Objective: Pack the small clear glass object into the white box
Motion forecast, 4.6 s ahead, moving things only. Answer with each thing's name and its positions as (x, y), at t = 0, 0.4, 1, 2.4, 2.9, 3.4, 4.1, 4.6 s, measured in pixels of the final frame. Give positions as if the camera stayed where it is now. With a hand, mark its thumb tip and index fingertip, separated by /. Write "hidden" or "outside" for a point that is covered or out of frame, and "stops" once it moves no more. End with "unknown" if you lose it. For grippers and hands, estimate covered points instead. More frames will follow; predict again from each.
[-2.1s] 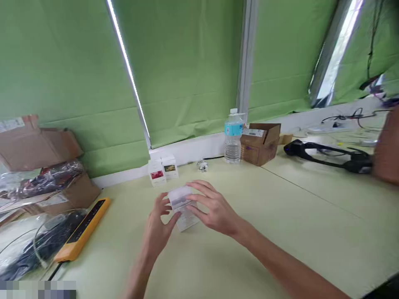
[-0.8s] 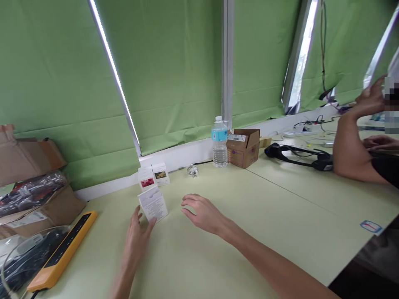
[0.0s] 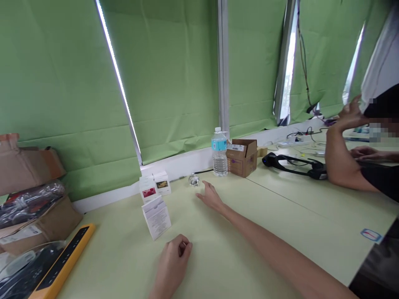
small clear glass bottle: (194, 180) (191, 178) (191, 179) (187, 233) (185, 230) (185, 230) stops
silver bottle cap: hidden hidden hidden (193, 234) (198, 237) (205, 218) (206, 216) hidden
small clear bottle stopper: hidden hidden hidden hidden (194, 240) (194, 240) (196, 235) (186, 214)
left hand: (189, 244)/(190, 252) (189, 248)/(192, 249) (189, 249)/(192, 248) (189, 237)/(186, 233) (182, 234)/(179, 229) (183, 235)/(180, 231) stops
right hand: (198, 193)/(202, 181) (186, 181)/(197, 171) (190, 180)/(195, 175) (186, 253)/(185, 216) (196, 220)/(196, 222) (205, 216)/(205, 217) (196, 236)/(197, 239) (188, 217)/(184, 213)

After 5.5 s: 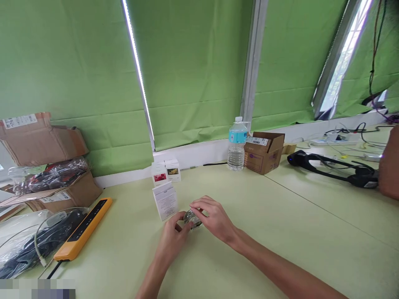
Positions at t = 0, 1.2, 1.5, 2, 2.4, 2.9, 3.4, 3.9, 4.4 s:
right hand: (192, 208)/(188, 211) (195, 210)/(188, 212) (196, 209)/(190, 215) (195, 209)/(191, 216) (194, 210)/(189, 216) (194, 210)/(189, 216) (196, 212)/(188, 210) (209, 196)/(203, 194) (215, 210)/(211, 208)

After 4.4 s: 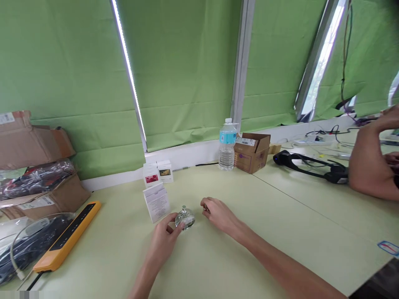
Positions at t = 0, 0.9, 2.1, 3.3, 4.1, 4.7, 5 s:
small white carton: (156, 203) (156, 203) (156, 203) (174, 210) stops
small clear glass bottle: (185, 219) (185, 220) (187, 223) (172, 195) (176, 205) stops
silver bottle cap: (205, 208) (185, 210) (186, 211) (180, 188) (182, 202) stops
left hand: (183, 223)/(183, 220) (183, 223)/(185, 219) (156, 208)/(142, 201) (173, 218)/(174, 207) (175, 219)/(176, 208) stops
right hand: (206, 210)/(202, 208) (188, 227)/(180, 204) (191, 225)/(188, 220) (178, 200)/(172, 189) (182, 209)/(173, 198) (182, 209)/(178, 206) (182, 210)/(179, 202)

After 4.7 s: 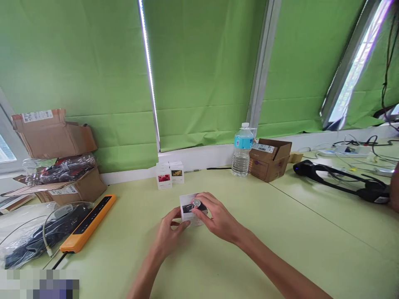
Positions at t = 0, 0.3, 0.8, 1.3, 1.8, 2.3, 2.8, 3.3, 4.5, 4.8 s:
left hand: (188, 222)/(190, 211) (188, 221)/(190, 211) (189, 222)/(190, 210) (190, 222)/(190, 210) (190, 221)/(190, 210) (191, 221)/(191, 207) (185, 214)/(184, 205) (187, 216)/(189, 203) (183, 215)/(181, 203) (182, 212)/(176, 206)
right hand: (196, 210)/(192, 207) (196, 211)/(193, 203) (197, 210)/(191, 210) (195, 214)/(191, 218) (199, 212)/(196, 213) (200, 213)/(193, 210) (198, 210)/(192, 206) (199, 212)/(191, 199) (206, 200)/(201, 201) (203, 202)/(198, 199)

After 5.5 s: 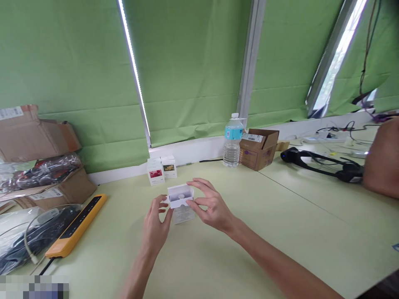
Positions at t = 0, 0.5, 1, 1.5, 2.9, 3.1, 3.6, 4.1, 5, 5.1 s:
left hand: (171, 207)/(168, 200) (175, 211)/(173, 197) (173, 213)/(169, 201) (174, 213)/(175, 198) (170, 207)/(171, 200) (172, 208)/(170, 194) (172, 205)/(174, 199) (173, 205)/(176, 200) stops
right hand: (190, 202)/(191, 212) (191, 202)/(184, 195) (193, 200)/(187, 196) (191, 203)/(184, 198) (193, 199)/(184, 194) (193, 198)/(184, 193) (193, 198)/(184, 195) (193, 198)/(184, 197) stops

